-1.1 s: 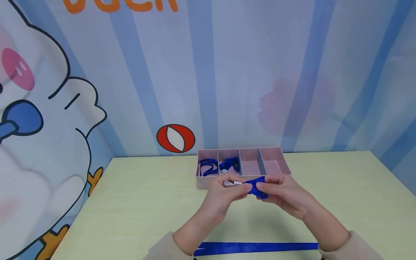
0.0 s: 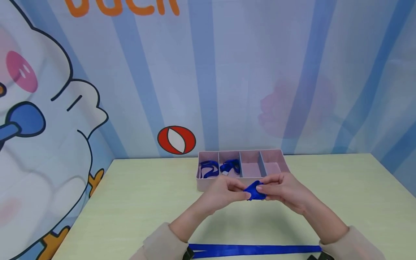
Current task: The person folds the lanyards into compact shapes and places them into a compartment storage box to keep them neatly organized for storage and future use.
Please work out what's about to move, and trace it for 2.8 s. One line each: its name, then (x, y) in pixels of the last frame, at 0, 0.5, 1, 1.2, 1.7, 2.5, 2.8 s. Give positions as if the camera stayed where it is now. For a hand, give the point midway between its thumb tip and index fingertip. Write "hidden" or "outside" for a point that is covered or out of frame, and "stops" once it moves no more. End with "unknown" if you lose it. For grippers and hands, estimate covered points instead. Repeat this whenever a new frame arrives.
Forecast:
blue lanyard with white clip: (254, 191) (254, 187) (254, 177) (251, 172) (248, 165) (248, 154) hidden
left hand: (247, 189) (247, 185) (245, 176) (243, 172) (241, 165) (242, 155) unknown
right hand: (253, 182) (253, 180) (265, 172) (271, 165) (279, 156) (278, 158) unknown

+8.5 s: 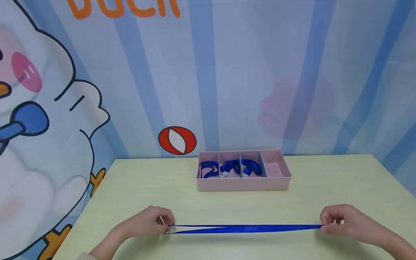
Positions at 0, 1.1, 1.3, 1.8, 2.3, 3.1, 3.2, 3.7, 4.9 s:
blue lanyard with white clip: (249, 228) (246, 205) (246, 205) (247, 202) (248, 194) (245, 203) (244, 204) (243, 208) (243, 198)
left hand: (175, 220) (171, 193) (171, 194) (172, 192) (172, 187) (196, 176) (199, 175) (218, 175) (238, 177)
right hand: (314, 219) (314, 200) (314, 199) (316, 195) (319, 188) (292, 174) (287, 174) (271, 176) (244, 177)

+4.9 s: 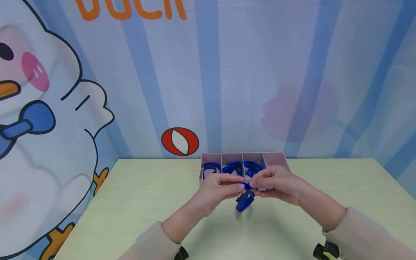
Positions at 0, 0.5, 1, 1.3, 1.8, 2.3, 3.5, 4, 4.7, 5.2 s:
blue lanyard with white clip: (245, 199) (248, 201) (249, 203) (248, 197) (250, 196) (246, 183) (242, 184) (241, 186) (241, 190) (246, 190)
left hand: (241, 178) (242, 180) (245, 180) (244, 175) (238, 170) (225, 158) (207, 176) (205, 177) (206, 179) (212, 182)
right hand: (246, 178) (246, 176) (244, 178) (242, 176) (245, 182) (247, 191) (267, 182) (273, 182) (271, 187) (276, 185)

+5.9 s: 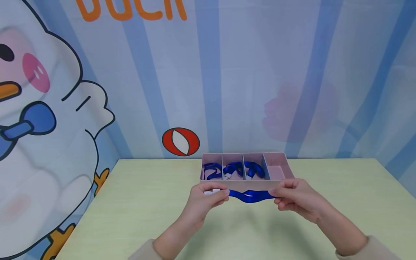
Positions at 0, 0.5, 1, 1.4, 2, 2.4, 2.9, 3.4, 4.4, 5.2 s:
blue lanyard with white clip: (249, 196) (251, 198) (252, 200) (251, 201) (251, 202) (253, 201) (252, 197) (255, 199) (268, 201) (263, 195)
left hand: (226, 184) (237, 187) (244, 190) (247, 192) (243, 185) (242, 184) (236, 183) (238, 185) (251, 199) (240, 188)
right hand: (267, 188) (258, 189) (253, 192) (251, 192) (245, 190) (247, 186) (250, 188) (258, 194) (269, 182) (269, 187)

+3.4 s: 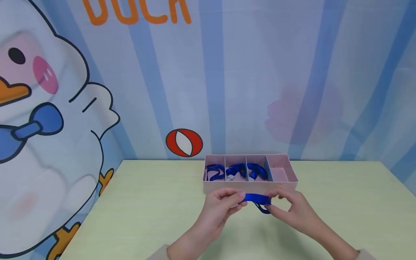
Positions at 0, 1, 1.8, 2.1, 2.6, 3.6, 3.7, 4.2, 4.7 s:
blue lanyard with white clip: (258, 200) (271, 202) (266, 196) (263, 200) (258, 197) stops
left hand: (241, 186) (254, 200) (243, 190) (240, 189) (238, 188) (237, 188) (238, 189) (243, 190) (246, 189)
right hand: (260, 196) (272, 184) (272, 188) (272, 197) (269, 190) (263, 185) (263, 186) (263, 189) (255, 191)

